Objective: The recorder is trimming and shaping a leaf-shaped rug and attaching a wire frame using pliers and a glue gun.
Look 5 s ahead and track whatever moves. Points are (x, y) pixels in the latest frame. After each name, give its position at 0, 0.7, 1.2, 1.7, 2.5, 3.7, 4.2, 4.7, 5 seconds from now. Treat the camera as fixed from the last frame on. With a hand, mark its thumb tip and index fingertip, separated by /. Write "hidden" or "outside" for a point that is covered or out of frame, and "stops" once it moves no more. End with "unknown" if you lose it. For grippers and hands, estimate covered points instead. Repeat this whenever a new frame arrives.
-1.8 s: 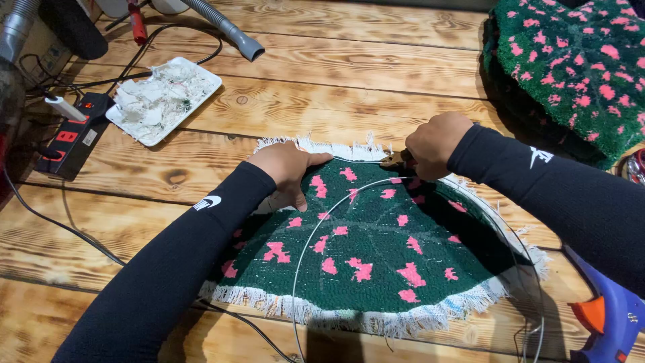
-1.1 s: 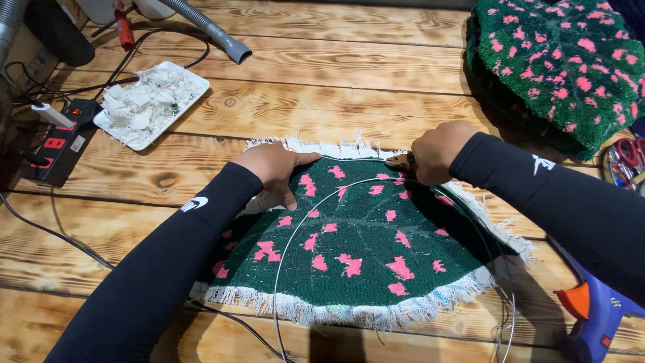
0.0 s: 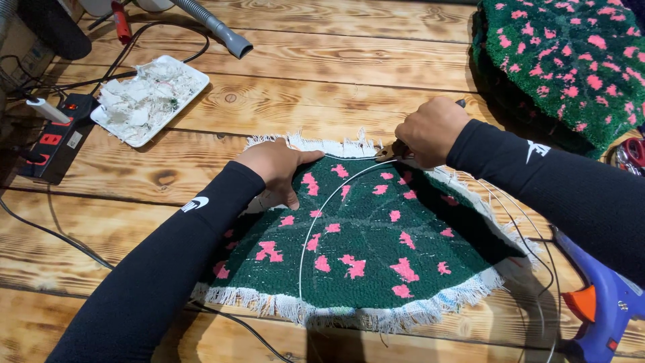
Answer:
red-handled pliers: (397, 149) (399, 146) (392, 149) (385, 140) (394, 148) (409, 158) (418, 171) (432, 180) (433, 185)
long bent metal wire: (381, 164) (385, 167) (381, 172) (375, 159) (384, 175) (387, 181) stops
right hand: (422, 152)/(423, 143) (421, 155)/(417, 135) (405, 159)/(410, 143) (410, 134)/(404, 132) (414, 157)/(421, 144) (425, 175)/(441, 162) (426, 190)/(450, 186) (435, 199)/(456, 193) (437, 204)/(462, 199)

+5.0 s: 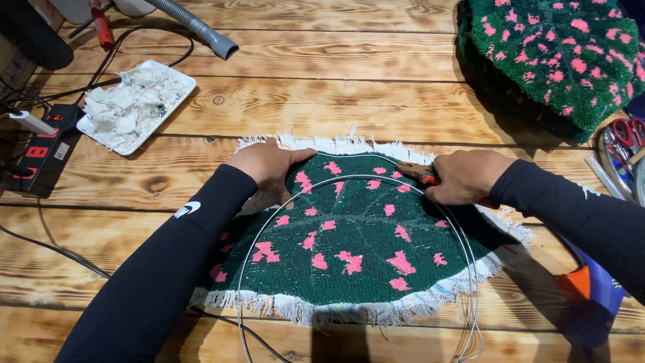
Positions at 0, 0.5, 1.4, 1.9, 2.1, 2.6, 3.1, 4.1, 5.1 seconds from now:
red-handled pliers: (425, 175) (422, 167) (442, 173) (485, 161) (472, 176) (466, 177) (464, 169) (460, 170) (457, 172)
long bent metal wire: (378, 176) (380, 172) (393, 176) (398, 169) (399, 169) (400, 169) (402, 168) (378, 169) (389, 171)
left hand: (286, 213)/(315, 150) (285, 214)/(315, 151) (286, 215)/(315, 152) (285, 213)/(314, 151) (286, 213)/(315, 151) (287, 212)/(316, 150) (286, 212)/(315, 150) (257, 177)/(251, 131) (326, 186)/(308, 145)
right hand: (430, 195)/(454, 187) (440, 178)/(452, 167) (451, 188)/(464, 171) (474, 178)/(468, 165) (464, 188)/(455, 171) (463, 194)/(454, 180) (451, 190)/(455, 185) (445, 189)/(455, 188) (443, 191)/(453, 188)

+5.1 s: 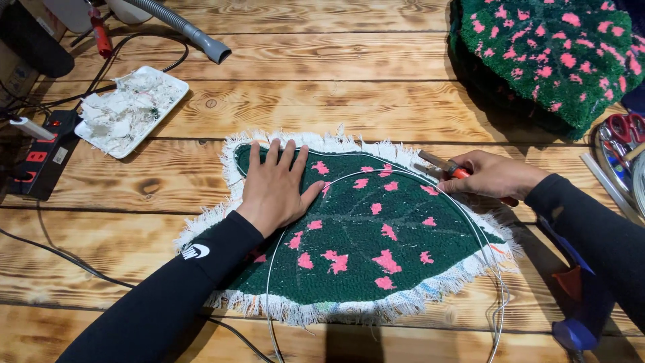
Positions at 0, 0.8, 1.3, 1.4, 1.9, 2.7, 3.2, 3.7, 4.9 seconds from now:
red-handled pliers: (453, 169) (456, 167) (468, 165) (480, 164) (511, 200) (503, 223) (496, 218) (493, 220) (494, 224)
long bent metal wire: (383, 169) (405, 168) (412, 169) (414, 171) (419, 177) (425, 180) (426, 181) (424, 184) (426, 187)
left hand: (321, 185)/(303, 145) (422, 203)/(393, 152) (424, 217)/(396, 159) (424, 217)/(396, 160) (424, 216)/(396, 160) (424, 216)/(396, 167) (420, 214)/(410, 164) (420, 215)/(411, 164) (419, 214)/(416, 168)
right hand: (438, 188)/(448, 185) (440, 186)/(448, 185) (449, 180)/(455, 181) (460, 177)/(467, 180) (528, 209)/(514, 208) (503, 250)/(520, 230) (499, 238)/(526, 233) (491, 236)/(529, 247) (502, 247)/(524, 234)

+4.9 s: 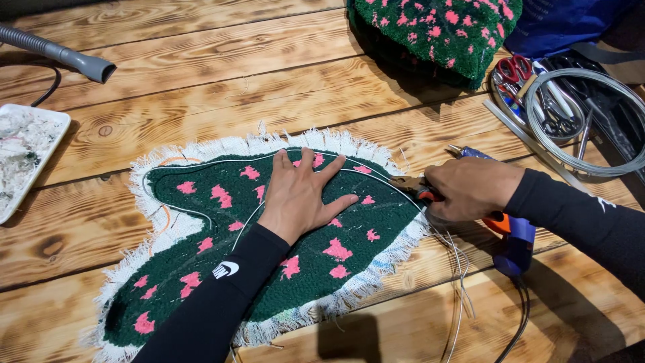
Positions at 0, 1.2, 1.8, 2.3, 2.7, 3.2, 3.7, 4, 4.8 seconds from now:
red-handled pliers: (421, 190) (395, 164) (398, 156) (395, 164) (392, 169) (413, 181) (406, 185) (410, 186) (421, 186)
left hand: (354, 199)/(342, 155) (353, 198)/(321, 150) (353, 198)/(332, 151) (354, 199)/(331, 151) (352, 199)/(337, 151) (352, 201)/(339, 153) (352, 200)/(350, 153) (352, 205)/(354, 159) (355, 205)/(361, 161)
right hand: (432, 209)/(447, 192) (410, 178)/(420, 165) (414, 174)/(428, 157) (404, 179)/(430, 181) (397, 188)/(428, 188) (417, 199)/(444, 195) (409, 199)/(445, 206) (413, 201)/(447, 203) (428, 204)/(453, 201)

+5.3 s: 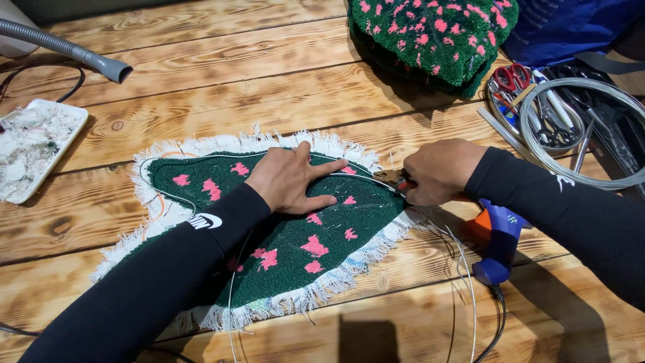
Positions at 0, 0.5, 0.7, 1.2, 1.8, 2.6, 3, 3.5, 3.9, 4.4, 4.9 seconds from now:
red-handled pliers: (401, 180) (402, 185) (401, 184) (401, 185) (415, 193) (403, 201) (410, 211) (419, 210) (420, 205) (427, 206) (420, 195)
long bent metal wire: (349, 174) (353, 178) (355, 178) (357, 179) (360, 182) stops
left hand: (335, 203)/(346, 162) (335, 204)/(353, 166) stops
right hand: (411, 199)/(430, 184) (405, 200)/(438, 201) (405, 201)/(437, 198) (405, 201)/(436, 200) (417, 208)/(441, 200) (402, 212)/(435, 219) (404, 225)/(434, 220) (420, 228)/(445, 218) (423, 223)/(442, 203) (440, 222)/(462, 215) (450, 203)/(456, 192)

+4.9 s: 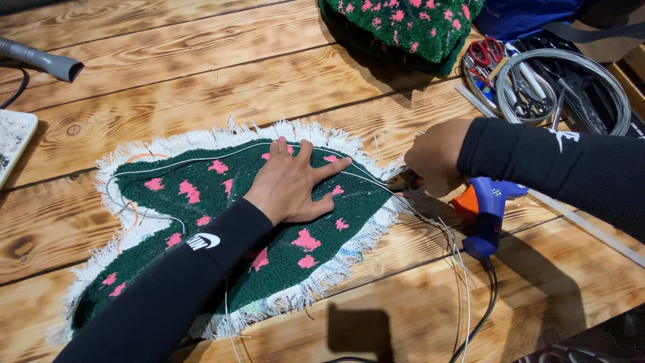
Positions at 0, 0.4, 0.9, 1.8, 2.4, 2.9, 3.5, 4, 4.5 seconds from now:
red-handled pliers: (412, 180) (424, 184) (422, 182) (427, 183) (438, 181) (425, 164) (414, 170) (393, 147) (299, 135)
long bent metal wire: (353, 173) (354, 173) (354, 173) (357, 172) (357, 171) (358, 170) (354, 170) (334, 162) (295, 164)
left hand: (331, 197)/(347, 159) (330, 197)/(346, 159) (330, 196)/(348, 158) (331, 194)/(346, 158) (332, 195)/(346, 157) (331, 195)/(346, 156) (329, 195)/(346, 156) (303, 149)/(285, 114) (282, 158)/(283, 151)
right hand: (443, 186)/(448, 175) (447, 204)/(460, 184) (453, 192)/(460, 182) (457, 194)/(458, 184) (463, 197)/(472, 180) (415, 181)/(427, 176) (411, 188)/(416, 184) (386, 167)/(386, 163) (296, 155)/(297, 149)

